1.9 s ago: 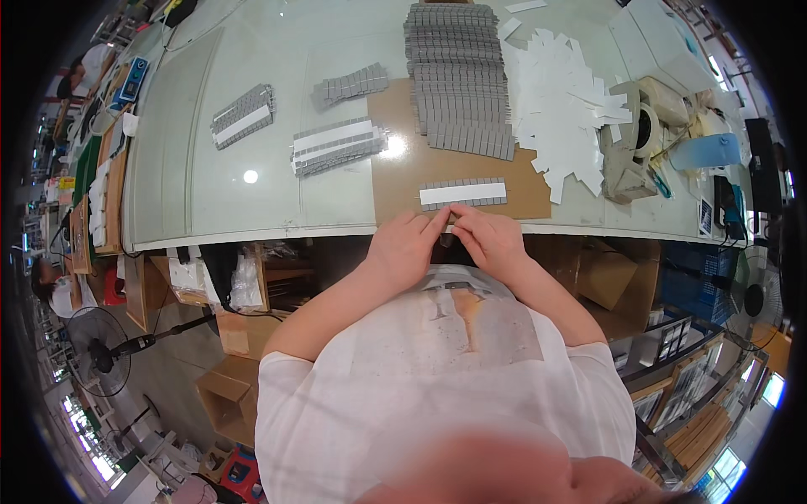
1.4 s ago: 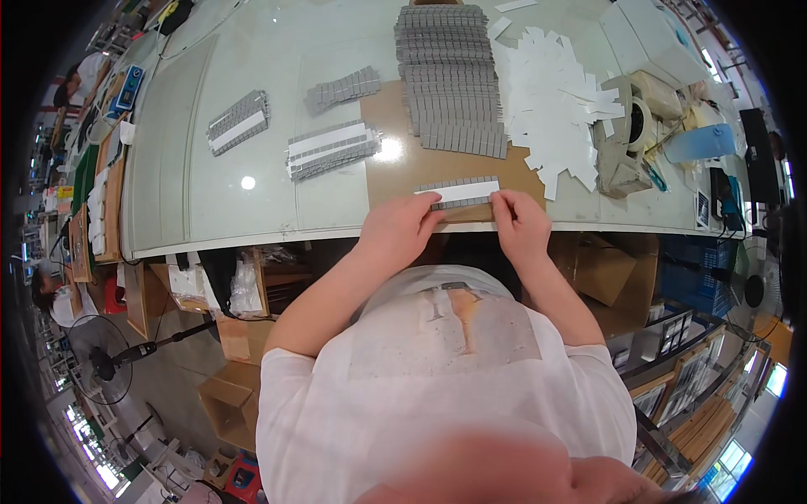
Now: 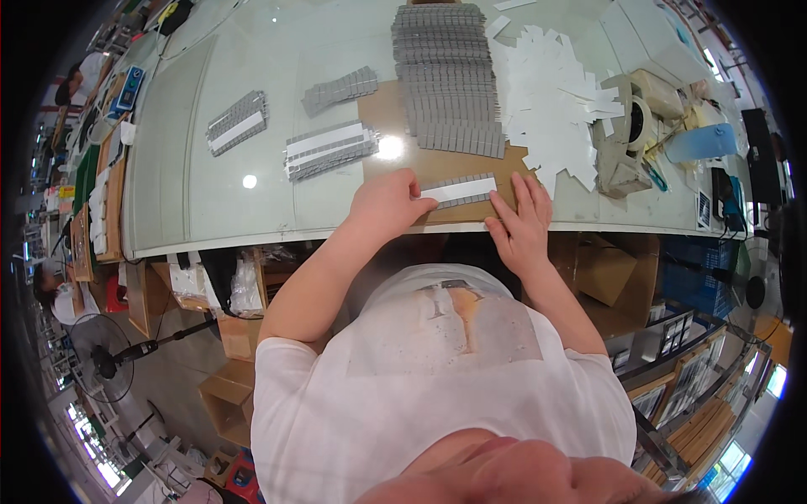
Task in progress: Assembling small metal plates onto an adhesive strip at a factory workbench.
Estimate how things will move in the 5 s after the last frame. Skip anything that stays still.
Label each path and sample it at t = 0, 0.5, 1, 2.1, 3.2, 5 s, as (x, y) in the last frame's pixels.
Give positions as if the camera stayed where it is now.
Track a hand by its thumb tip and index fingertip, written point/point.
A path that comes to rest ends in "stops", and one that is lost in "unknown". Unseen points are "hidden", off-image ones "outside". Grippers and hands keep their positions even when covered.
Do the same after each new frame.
gray cell strip with white backing and blue face: (458, 192) (454, 192) (476, 233) (462, 225) (444, 251) (444, 260)
small teal snips: (656, 176) (656, 176) (656, 176) (656, 176) (536, 230) (482, 242)
left hand: (430, 206)/(408, 201) (414, 250)/(411, 245) (431, 259)/(436, 249) (428, 232)/(428, 222) (452, 243)/(453, 239) (454, 251)/(451, 250)
right hand: (487, 220)/(493, 195) (458, 228)/(468, 194) (482, 243)/(484, 237) (496, 230)/(502, 223) (537, 236)/(523, 221) (486, 242)/(468, 245)

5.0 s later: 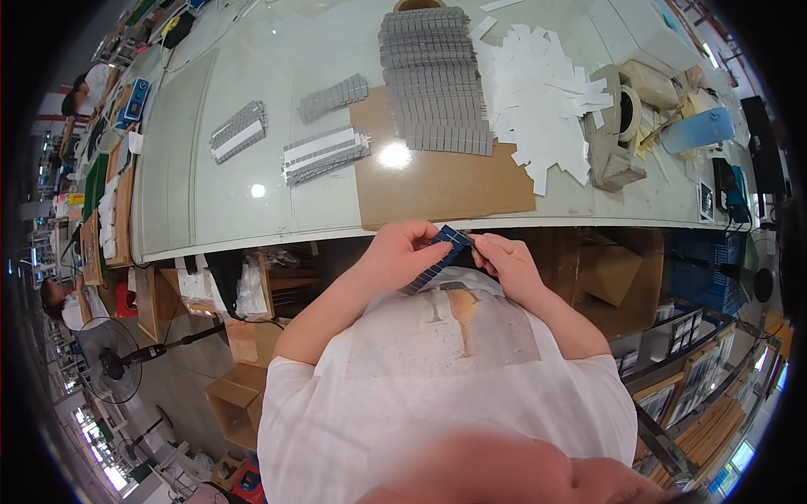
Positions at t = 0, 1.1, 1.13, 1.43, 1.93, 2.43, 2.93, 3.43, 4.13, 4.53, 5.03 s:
gray cell strip with white backing and blue face: (435, 258) (435, 258) (435, 258) (436, 259) (454, 243) (400, 183) (330, 144) (330, 147) (320, 153) stops
small teal snips: (472, 239) (471, 239) (471, 239) (472, 240) (493, 247) (535, 236) (656, 190) (657, 170) stops
gray segmented cell strip: hidden hidden hidden hidden hidden hidden hidden (452, 144) (471, 176) (455, 187) (455, 187)
left hand: (445, 249)/(443, 248) (447, 250)/(445, 247) (446, 250)/(445, 247) (448, 251)/(446, 247) (454, 255)/(456, 242) (405, 189)/(406, 179) (321, 154)/(318, 133) (331, 172)/(322, 139) (444, 224)/(440, 184) (422, 243)/(419, 213) (431, 237)/(427, 206)
right hand: (477, 240)/(460, 244) (476, 240)/(466, 254) (476, 241)/(469, 259) (477, 240)/(475, 266) (469, 256)/(472, 243) (526, 233)/(528, 208) (662, 190)/(675, 179) (499, 154)/(501, 148) (541, 196)/(545, 181) (530, 221)/(544, 191) (550, 215)/(552, 207)

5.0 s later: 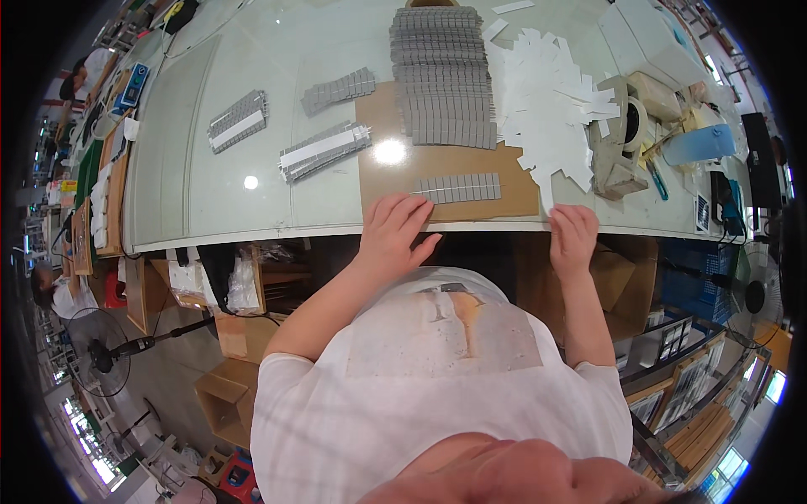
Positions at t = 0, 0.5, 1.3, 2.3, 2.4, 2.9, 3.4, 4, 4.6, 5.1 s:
white paper strip: (546, 195) (485, 262) (468, 255) (460, 260) (454, 260) (443, 258) (444, 259) (456, 197) (455, 189) (454, 189)
left hand: (432, 237)/(430, 207) (443, 233)/(450, 214) (464, 233)/(465, 205) (417, 234)/(421, 217) (419, 232)/(424, 215) (425, 231)/(424, 207) stops
right hand: (550, 220)/(554, 212) (497, 229)/(499, 228) (482, 220)/(484, 219) (472, 234)/(476, 231) (460, 236)/(465, 232) (442, 234)/(446, 230) (444, 235)/(448, 231) (500, 185)/(499, 178) (493, 179)/(493, 176) unknown

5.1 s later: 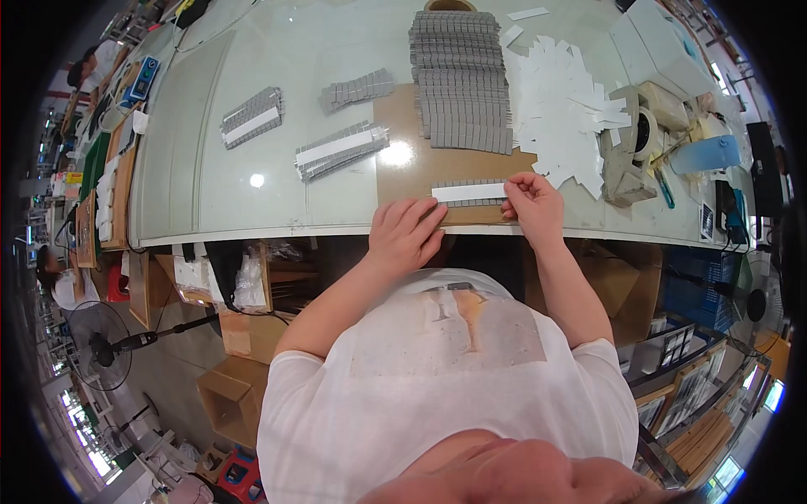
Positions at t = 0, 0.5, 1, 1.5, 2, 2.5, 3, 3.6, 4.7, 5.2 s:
left hand: (437, 231)/(443, 209) (437, 231)/(443, 209) (438, 234)/(444, 209) (438, 234)/(445, 209) (431, 235)/(439, 211) (435, 235)/(443, 211) (459, 257)/(458, 237) (457, 226)/(460, 221) (462, 202)/(447, 197) (420, 209)/(407, 201)

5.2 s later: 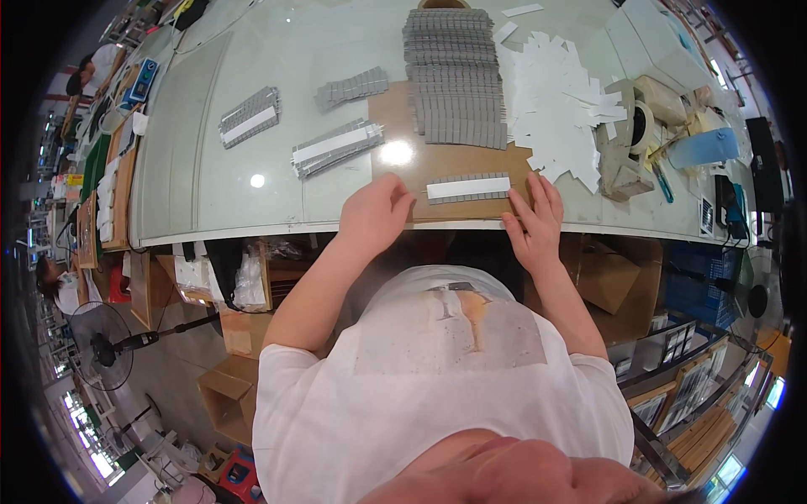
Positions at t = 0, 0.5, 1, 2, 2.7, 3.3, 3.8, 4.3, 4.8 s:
gray segmented cell strip: (469, 189) (469, 185) (414, 217) (334, 140) stops
white paper strip: (469, 188) (467, 184) (414, 216) (333, 139) stops
gray segmented cell strip: hidden hidden hidden (473, 142) (495, 174) (488, 199) stops
left hand: (415, 205)/(402, 198) (436, 236)/(438, 200) (397, 237)/(407, 237) (400, 198)/(395, 193) (461, 236)/(458, 179) (457, 232)/(437, 188) (454, 230)/(432, 190) (445, 220)/(415, 192) (448, 221)/(430, 195)
right hand: (505, 215)/(512, 193) (473, 217)/(478, 193) (448, 246)/(447, 216) (521, 162)/(520, 156) (523, 197)/(543, 168) (500, 219)/(507, 197) stops

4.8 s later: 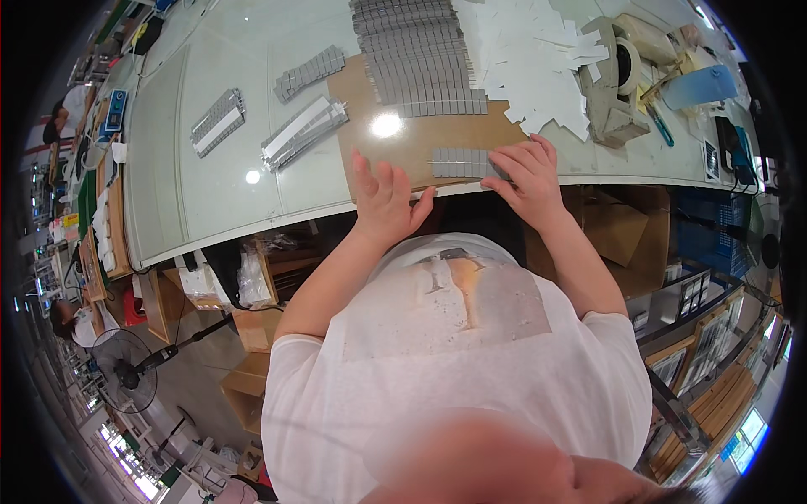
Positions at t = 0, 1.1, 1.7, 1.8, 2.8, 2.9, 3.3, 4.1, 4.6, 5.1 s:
gray segmented cell strip: (473, 163) (499, 149) (443, 143) (443, 143) (459, 158) stops
gray segmented cell strip: hidden (478, 167) (366, 166) stops
white paper strip: hidden hidden hidden hidden (521, 131) (526, 140) (541, 147) (463, 202) (465, 202) hidden
left hand: (430, 189)/(399, 165) (444, 206)/(451, 170) (382, 204)/(370, 172) (397, 204)/(386, 172) (453, 210)/(441, 171) (453, 209)/(442, 171) (425, 202)/(414, 173) (451, 203)/(450, 175) (455, 203)/(455, 173) (456, 203)/(457, 172)
right hand: (487, 183)/(494, 156) (510, 169)/(519, 139) (508, 156)/(521, 129) (517, 153)/(532, 127) (519, 169)/(520, 144) (521, 182)/(521, 162) (560, 176)/(559, 171) (472, 188)/(474, 181) (476, 185)/(479, 180) unknown

